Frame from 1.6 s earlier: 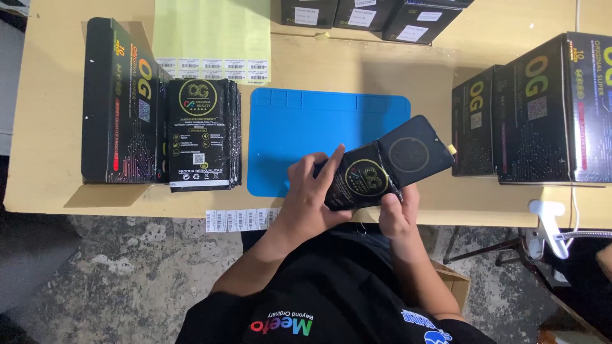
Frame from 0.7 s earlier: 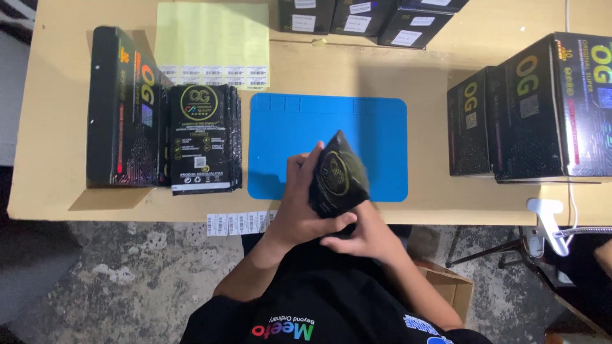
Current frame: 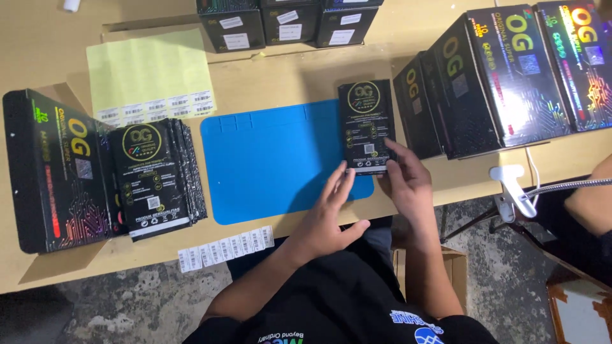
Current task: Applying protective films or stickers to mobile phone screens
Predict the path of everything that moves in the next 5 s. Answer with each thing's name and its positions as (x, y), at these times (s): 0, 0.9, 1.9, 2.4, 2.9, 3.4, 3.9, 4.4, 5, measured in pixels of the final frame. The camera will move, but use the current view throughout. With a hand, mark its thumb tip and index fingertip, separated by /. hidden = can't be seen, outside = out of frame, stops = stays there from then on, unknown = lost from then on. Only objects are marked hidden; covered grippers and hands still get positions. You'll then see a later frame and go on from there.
black OG pouch: (150, 179) (150, 179) (150, 179) (150, 179) (150, 179) (150, 179) (146, 183) (158, 193) (282, 207)
left hand: (367, 226)/(355, 169) (378, 221)/(376, 182) (323, 242)/(325, 214) (176, 239)/(170, 224) (170, 234)/(161, 218) (171, 232)/(162, 219) (175, 236)/(164, 222) (153, 234)/(155, 230) (242, 244)/(251, 245)
right hand: (390, 169)/(385, 148) (377, 173)/(367, 155) (351, 190)/(339, 172) (279, 217)/(265, 192) (279, 222)/(265, 195) (284, 219)/(268, 194) (285, 215)/(271, 196) (289, 209)/(276, 196) (347, 197)/(345, 173)

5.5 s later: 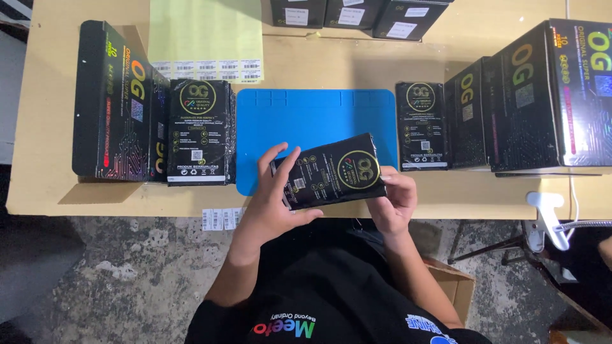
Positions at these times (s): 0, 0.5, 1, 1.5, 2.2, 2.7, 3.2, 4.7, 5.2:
black OG pouch: (328, 173) (316, 175) (323, 186) (321, 185) (327, 175) stops
phone screen with orange flex cable: hidden hidden hidden (393, 187) (432, 160) (425, 163) (406, 221) (317, 146) (301, 135)
left hand: (319, 212)/(299, 150) (300, 201)/(293, 156) (301, 210)/(306, 164) (302, 210)/(303, 158) (319, 204)/(312, 151) (317, 194)/(319, 171) (343, 219)/(386, 195) (321, 224)/(304, 145) (308, 204)/(292, 131)
right hand: (380, 194)/(388, 183) (371, 178)/(369, 176) (354, 193)/(357, 207) (406, 187)/(409, 203) (470, 182)/(452, 179) (466, 181)/(449, 180) (447, 198)/(443, 214) (354, 271)/(325, 221) (346, 280)/(312, 246)

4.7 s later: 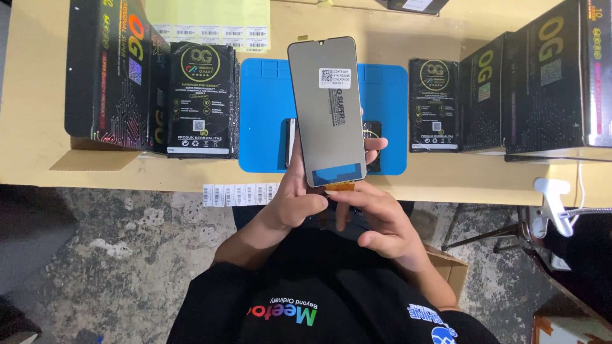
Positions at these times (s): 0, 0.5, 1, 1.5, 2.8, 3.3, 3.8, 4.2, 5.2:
phone screen with orange flex cable: (327, 112) (310, 99) (332, 110) (349, 120) (335, 118) (335, 119) (335, 122) (337, 123) (341, 122)
left hand: (328, 195)/(313, 110) (314, 174)/(300, 95) (326, 173)/(337, 115) (341, 199)/(345, 126) (333, 178)/(324, 122) (338, 184)/(321, 123) (332, 189)/(322, 128) (333, 188)/(323, 127) (333, 184)/(323, 126)
right hand: (361, 244)/(331, 194) (352, 253)/(317, 219) (370, 262)/(356, 247) (356, 207)/(352, 191) (326, 182)/(382, 127) (335, 187)/(387, 129) (351, 189)/(396, 132) (354, 190)/(393, 135) (358, 188)/(385, 139)

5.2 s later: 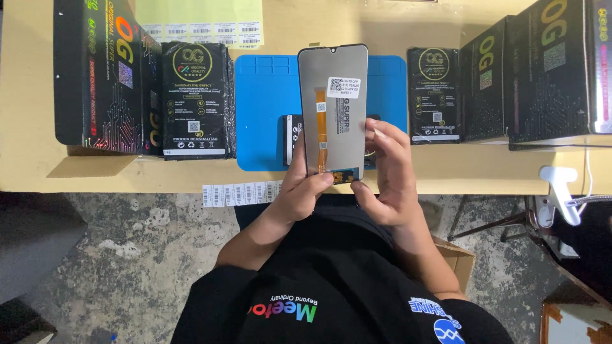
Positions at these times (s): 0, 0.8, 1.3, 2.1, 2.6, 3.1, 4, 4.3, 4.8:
phone screen with orange flex cable: (333, 115) (324, 125) (342, 113) (326, 109) (352, 108) (362, 111) (386, 113) (380, 112) (347, 83)
clear printed protective film: hidden hidden hidden hidden (352, 108) (362, 111) (386, 113) (381, 107) (344, 133)
left hand: (328, 178)/(315, 119) (317, 176)/(312, 123) (339, 166)/(331, 110) (325, 157)/(326, 107) (338, 153)/(343, 107) (348, 155)/(363, 122) (350, 167)/(354, 143) (352, 164)/(358, 142) (329, 147)/(329, 129)
right hand: (352, 181)/(378, 131) (375, 149)/(384, 119) (369, 152)/(368, 132) (376, 173)/(369, 155) (351, 144)/(355, 103) (370, 128)/(374, 91) (454, 75)/(445, 64) (440, 56)/(442, 60) (365, 164)/(364, 163)

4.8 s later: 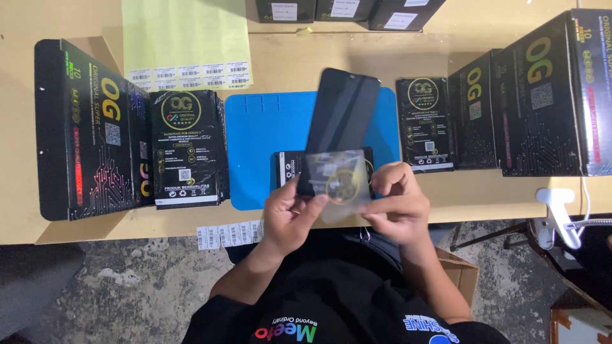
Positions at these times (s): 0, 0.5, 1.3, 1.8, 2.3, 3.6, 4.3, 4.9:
phone screen with orange flex cable: (338, 134) (348, 145) (358, 160) (359, 168) (360, 175) (360, 192) (355, 196) (349, 188)
clear printed protective film: (338, 182) (380, 187) (380, 191) (381, 203) (372, 215) (362, 192) (356, 196) (348, 187)
left hand: (324, 197)/(323, 179) (328, 208)/(328, 183) (324, 207)/(332, 174) (331, 224)/(327, 177) (310, 208)/(312, 168) (302, 215)/(305, 174) (288, 197)/(304, 177) (283, 190)/(298, 178)
right hand: (362, 213)/(360, 211) (441, 181)/(437, 183) (433, 178)/(431, 180) (429, 187)/(425, 187) (433, 208)/(430, 208) (431, 191)/(434, 188) (425, 204)/(425, 203) (420, 165)/(415, 166)

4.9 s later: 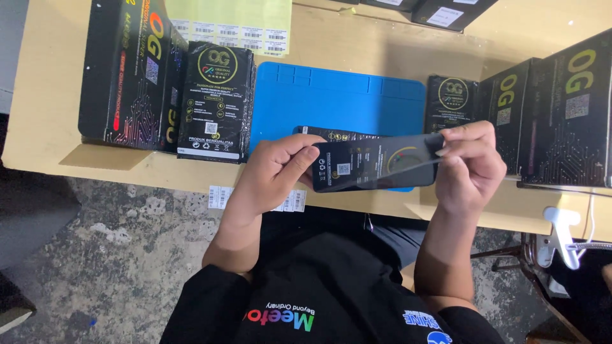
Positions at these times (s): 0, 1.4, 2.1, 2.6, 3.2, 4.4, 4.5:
phone screen with orange flex cable: (376, 163) (366, 149) (379, 109) (387, 125) (358, 107) (367, 116) (365, 112)
clear printed protective film: (376, 162) (372, 150) (379, 109) (387, 125) (358, 107) (367, 116) (365, 112)
left hand: (314, 152)/(328, 146) (310, 149)/(322, 146) (345, 168)/(339, 153) (348, 182)/(345, 166) (342, 170)/(330, 143) (345, 170)/(335, 142) (346, 169)/(336, 140)
right hand: (450, 152)/(444, 153) (455, 146)/(450, 151) (359, 222)/(348, 161) (434, 162)/(422, 103) (354, 167)/(355, 141) (368, 163)/(360, 153) (364, 164)/(359, 153)

